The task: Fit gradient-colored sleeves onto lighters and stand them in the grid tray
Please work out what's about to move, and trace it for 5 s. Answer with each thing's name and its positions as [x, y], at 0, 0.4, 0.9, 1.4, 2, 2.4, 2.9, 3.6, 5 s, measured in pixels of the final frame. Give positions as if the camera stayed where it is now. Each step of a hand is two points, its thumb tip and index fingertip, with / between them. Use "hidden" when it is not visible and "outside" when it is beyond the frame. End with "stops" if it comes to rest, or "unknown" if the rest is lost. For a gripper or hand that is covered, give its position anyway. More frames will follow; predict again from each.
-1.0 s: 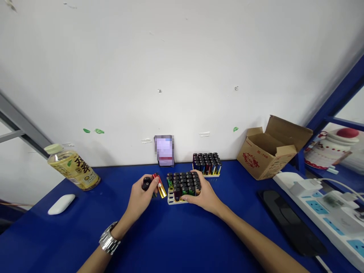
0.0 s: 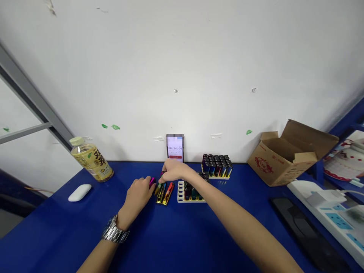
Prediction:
pink-yellow gradient lighter: hidden hidden [147, 181] [151, 180] [151, 175] stops
left hand: [153, 182]/[150, 185] [152, 177]/[154, 171] [167, 196]/[169, 179] [174, 200]/[176, 180] [186, 195]/[185, 189] [179, 187]/[178, 185] [179, 181]/[176, 181] [166, 199]/[159, 204] [152, 208]/[152, 192]
right hand: [160, 183]/[166, 181] [155, 188]/[158, 180] [198, 187]/[193, 174] [199, 200]/[204, 167] [199, 197]/[203, 170] [199, 197]/[203, 169] [199, 198]/[203, 170] [187, 181]/[187, 173] [169, 203]/[164, 201]

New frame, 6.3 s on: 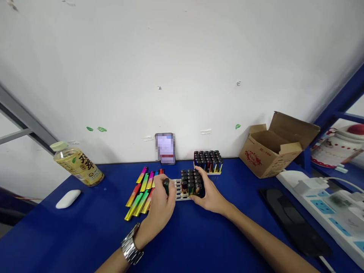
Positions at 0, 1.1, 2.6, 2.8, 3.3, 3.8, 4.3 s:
white grid tray: [188, 191] [186, 191] [203, 193] stops
left hand: [173, 182]/[172, 181] [169, 167]/[168, 171] [172, 178]/[169, 175] [162, 176]/[162, 176] [161, 181]/[164, 177] [207, 199]/[203, 196] [204, 192]/[201, 185]
right hand: [193, 196]/[195, 166] [191, 196]/[194, 167] [211, 201]/[205, 171] [211, 200]/[205, 170] [210, 200]/[209, 166] [203, 203]/[203, 173] [204, 203]/[202, 173]

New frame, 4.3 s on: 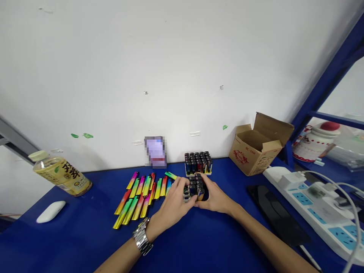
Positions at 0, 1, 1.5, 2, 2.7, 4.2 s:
white grid tray: [191, 193] [187, 194] [187, 194] [187, 194] [187, 190] [203, 193]
blue-gold gradient lighter: hidden [142, 197] [141, 213] [140, 230] stops
green-gold gradient lighter: hidden hidden [155, 206] [152, 224] stops
red-gold gradient lighter: hidden [154, 193] [159, 215] stops
left hand: [194, 194]/[191, 187] [161, 186]/[151, 197] [161, 191]/[155, 187] [136, 189]/[140, 174] [207, 207]/[200, 192] [162, 180]/[157, 178]
right hand: [194, 205]/[192, 175] [194, 205]/[196, 173] [194, 205]/[195, 174] [194, 205]/[196, 174] [199, 216]/[195, 176] [216, 192]/[201, 185]

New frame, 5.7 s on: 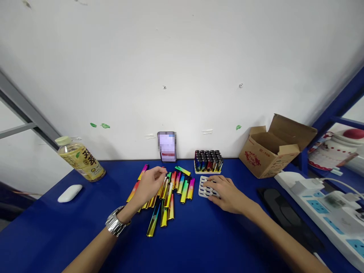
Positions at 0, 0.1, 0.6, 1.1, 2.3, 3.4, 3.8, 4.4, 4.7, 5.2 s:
white grid tray: [212, 188] [214, 193] [207, 196] [228, 195] stops
magenta-gold gradient lighter: [191, 189] [191, 189] [191, 189] [191, 189] [196, 177] [192, 186] stops
left hand: [167, 173]/[167, 174] [158, 170]/[159, 172] [130, 172]/[132, 172] [149, 178]/[152, 175] [185, 172]/[187, 176] [180, 176]/[183, 173] [181, 181]/[188, 174] [186, 178]/[186, 176] stops
right hand: [211, 196]/[203, 187] [217, 203]/[204, 195] [197, 184]/[195, 185] [192, 181]/[193, 180] [199, 180]/[197, 178] [188, 188]/[186, 187] [188, 189]/[185, 188] [188, 189]/[184, 187] stops

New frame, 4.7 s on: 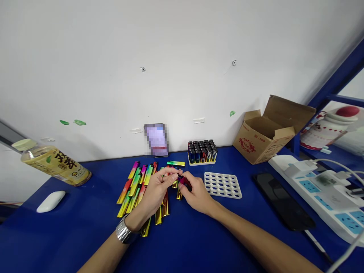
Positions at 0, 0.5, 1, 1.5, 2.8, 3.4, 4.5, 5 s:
magenta-gold gradient lighter: [185, 183] [184, 183] [184, 182] [183, 181] [164, 179] [168, 182] [171, 186] [171, 186]
left hand: [179, 174]/[179, 172] [178, 174]/[179, 173] [179, 174]/[180, 172] [182, 178]/[183, 178] [166, 178]/[166, 178] [169, 181]/[171, 177] [174, 186]/[176, 179] [175, 186]/[178, 180]
right hand: [181, 184]/[176, 181] [180, 184]/[175, 180] [180, 184]/[175, 180] [180, 183]/[177, 180] [190, 165]/[188, 171] [181, 171]/[176, 169] [173, 182]/[179, 181] [178, 179]/[178, 183]

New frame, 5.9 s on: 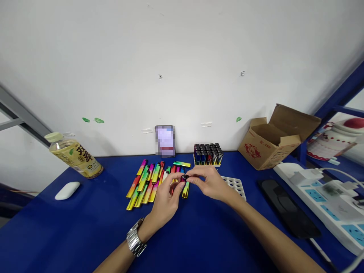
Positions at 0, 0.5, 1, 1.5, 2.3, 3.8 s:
magenta-gold gradient lighter: [180, 181] [182, 184] [179, 187] [181, 195] [176, 191] [174, 195]
left hand: [182, 182]/[183, 174] [185, 185]/[188, 178] [184, 186]/[185, 185] [182, 195]/[188, 198] [174, 175]/[181, 191] [173, 178]/[182, 202]
right hand: [187, 177]/[185, 182] [193, 180]/[193, 189] [181, 189]/[188, 188] [183, 205]/[165, 189] [175, 198]/[168, 178] [178, 188]/[172, 184]

